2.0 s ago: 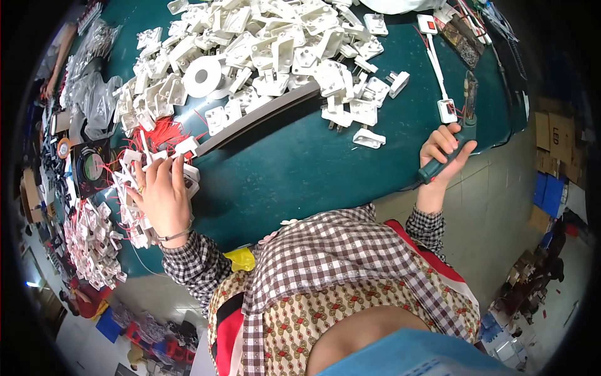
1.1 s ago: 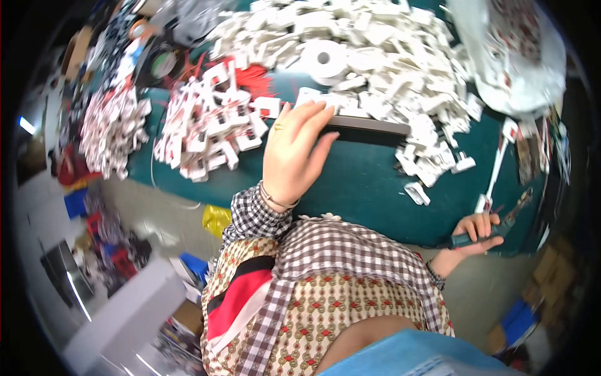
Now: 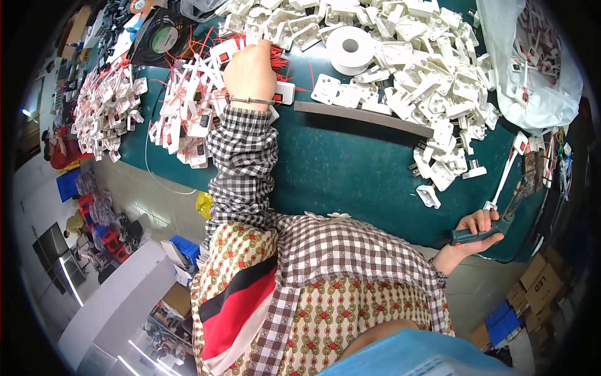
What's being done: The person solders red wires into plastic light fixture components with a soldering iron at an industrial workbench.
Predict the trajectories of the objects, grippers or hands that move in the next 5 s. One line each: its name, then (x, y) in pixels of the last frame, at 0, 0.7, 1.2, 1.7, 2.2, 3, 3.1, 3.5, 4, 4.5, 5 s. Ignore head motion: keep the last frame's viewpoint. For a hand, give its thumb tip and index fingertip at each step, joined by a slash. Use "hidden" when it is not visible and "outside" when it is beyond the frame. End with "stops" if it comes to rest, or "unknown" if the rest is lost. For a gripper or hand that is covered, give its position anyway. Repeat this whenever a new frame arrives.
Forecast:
green soldering gun: (501, 224) (499, 223) (497, 225) (496, 241) (494, 231) (489, 232) (483, 229) (483, 218) (455, 205) (446, 190) (466, 204)
white light fixture with stem: (496, 196) (496, 196) (496, 196) (496, 196) (480, 194) (392, 150) (394, 151) (401, 152) (398, 147) (406, 147) (406, 122)
small bunch of red wires: (277, 58) (282, 55) (351, 137) (365, 140) stops
left hand: (264, 61)/(265, 54) (276, 44)/(274, 42) (335, 140)/(341, 132) (481, 188)/(481, 174) (484, 190)/(478, 175) (384, 141)/(388, 133) (401, 124)/(398, 112) (437, 92)/(429, 83) (428, 84)/(415, 71) (436, 67)/(425, 57) (403, 168)/(412, 162)
right hand: (500, 239)/(496, 216) (498, 236)/(493, 215) (496, 245)/(492, 222) (491, 255)/(492, 234) (491, 246)/(490, 223) (484, 250)/(482, 223) (479, 247)/(475, 219) (481, 235)/(475, 208) (455, 227)/(443, 195) (447, 211)/(433, 181) (464, 226)/(453, 194)

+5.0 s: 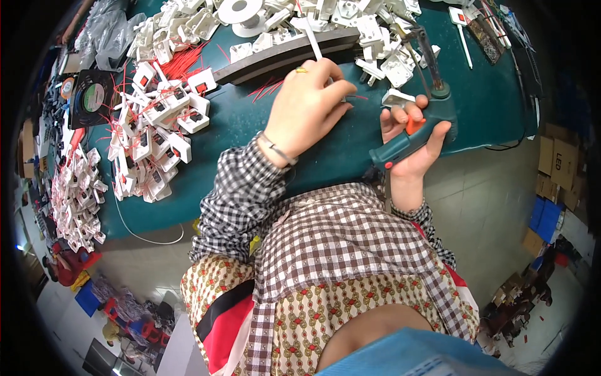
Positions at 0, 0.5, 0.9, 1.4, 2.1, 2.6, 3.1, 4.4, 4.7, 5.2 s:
green soldering gun: (439, 105) (413, 93) (415, 94) (411, 94) (451, 112) (468, 146) (457, 141) (445, 133) (449, 135) (456, 136)
white light fixture with stem: (319, 56) (321, 62) (322, 77) (326, 76) (324, 74) (324, 66) (327, 67) hidden hidden hidden
left hand: (344, 103)/(347, 91) (339, 70)/(319, 46) (312, 120)/(303, 113) (323, 104)/(321, 97) (328, 97)/(328, 91) (321, 97)/(326, 90) (323, 99)/(327, 93) unknown
right hand: (452, 131)/(419, 102) (430, 111)/(395, 90) (430, 116)/(398, 93) (426, 116)/(393, 93) (464, 142)/(431, 110) (481, 181)/(450, 145) (459, 172)/(440, 146) (444, 167)/(434, 156) (448, 166)/(436, 152) (455, 166)/(441, 143)

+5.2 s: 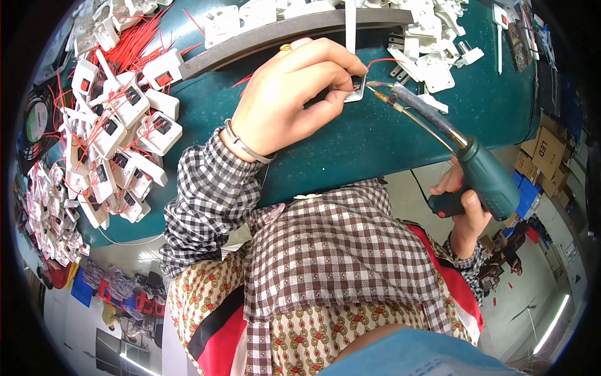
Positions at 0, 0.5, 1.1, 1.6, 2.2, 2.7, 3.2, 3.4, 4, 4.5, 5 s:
green soldering gun: (474, 157) (481, 165) (478, 167) (479, 165) (472, 166) (460, 165) (451, 163) (451, 162) (447, 163) (462, 162) (509, 138)
white light fixture with stem: hidden (346, 62) (346, 62) (346, 62) (343, 56) (337, 47) (337, 47) (337, 47) (336, 47) (338, 45) (334, 65)
single red wire: hidden (283, 67) (277, 64) (282, 92) (342, 73) (336, 76) (340, 78) (340, 78) (340, 79) (342, 78) hidden
right hand: (468, 196)/(453, 151) (478, 201)/(461, 155) (473, 205)/(457, 155) (474, 204)/(459, 155) (468, 205)/(454, 155) (454, 209)/(439, 177) (439, 206)/(430, 181) (442, 202)/(431, 184) (434, 204)/(433, 172) (457, 203)/(441, 168) (508, 157)/(492, 130)

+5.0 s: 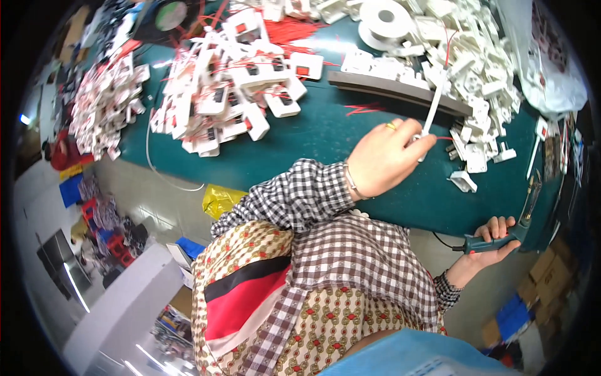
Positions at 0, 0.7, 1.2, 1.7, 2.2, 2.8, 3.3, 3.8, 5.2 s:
green soldering gun: (520, 228) (514, 215) (528, 227) (521, 231) (523, 234) (524, 236) (521, 232) (520, 223) (522, 232)
white light fixture with red switch: (540, 135) (540, 135) (536, 140) (524, 128) (561, 111) hidden hidden hidden hidden
left hand: (408, 164)/(428, 139) (220, 112)/(211, 77) (535, 125)/(544, 135) (519, 121)/(529, 130) (568, 121)/(568, 115) unknown
right hand: (516, 244)/(509, 220) (512, 232)/(505, 206) (523, 242)/(523, 216) (516, 246)/(517, 221) (519, 247)/(520, 224) (519, 250)/(520, 227) (517, 246)/(517, 223) (519, 233)/(515, 207) (519, 248)/(521, 221)

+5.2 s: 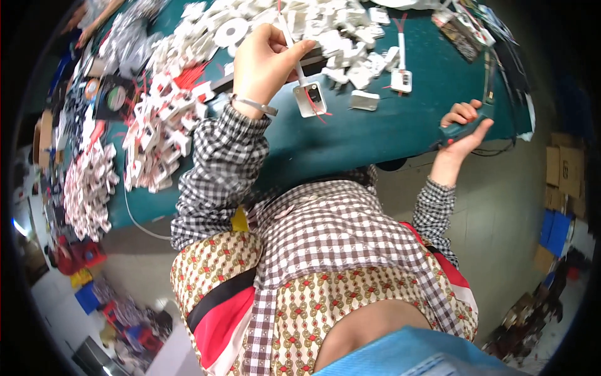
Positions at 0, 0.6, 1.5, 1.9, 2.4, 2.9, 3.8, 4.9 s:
green soldering gun: (485, 112) (479, 110) (464, 104) (465, 103) (466, 102) (446, 90) (426, 86) (413, 88)
white light fixture with red leads: (302, 81) (296, 86) (315, 81) (311, 72) stops
left hand: (311, 43)/(289, 50) (295, 110)/(302, 104) (313, 104)/(317, 92) (324, 109)/(334, 104) (326, 107)/(332, 102) (337, 112)/(338, 105) (325, 75)/(318, 64) (324, 80)/(317, 71)
right hand: (494, 127)/(477, 105) (487, 132)/(467, 106) (477, 126)/(449, 102) (478, 125)/(451, 102) (478, 123)/(451, 100) (459, 114)/(429, 92) (447, 112)/(406, 92) (431, 110)/(392, 94)

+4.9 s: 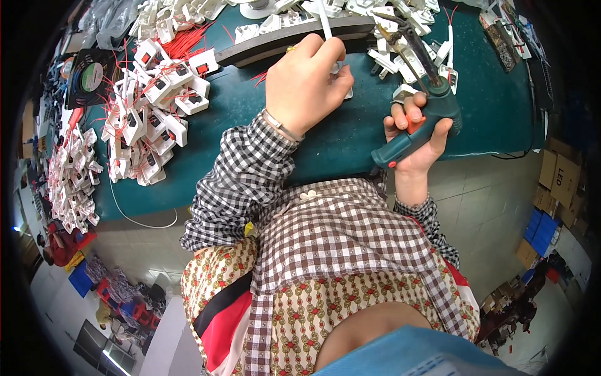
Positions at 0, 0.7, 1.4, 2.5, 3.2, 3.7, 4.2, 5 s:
green soldering gun: (440, 99) (423, 78) (421, 82) (443, 97) (475, 140) (461, 139) stops
white light fixture with red leads: (333, 58) (340, 65) (340, 58) (340, 64) (343, 59) (345, 62) stops
left hand: (344, 69)/(337, 59) (321, 101)/(322, 93) (349, 92)/(349, 76) (333, 84)/(335, 76) (334, 85)/(340, 81) stops
right hand: (455, 128)/(417, 99) (445, 105)/(399, 81) (440, 109)/(397, 84) (460, 130)/(418, 96) (475, 174)/(456, 138) (457, 175)/(447, 145) (450, 171)/(443, 143) (455, 167)/(445, 145)

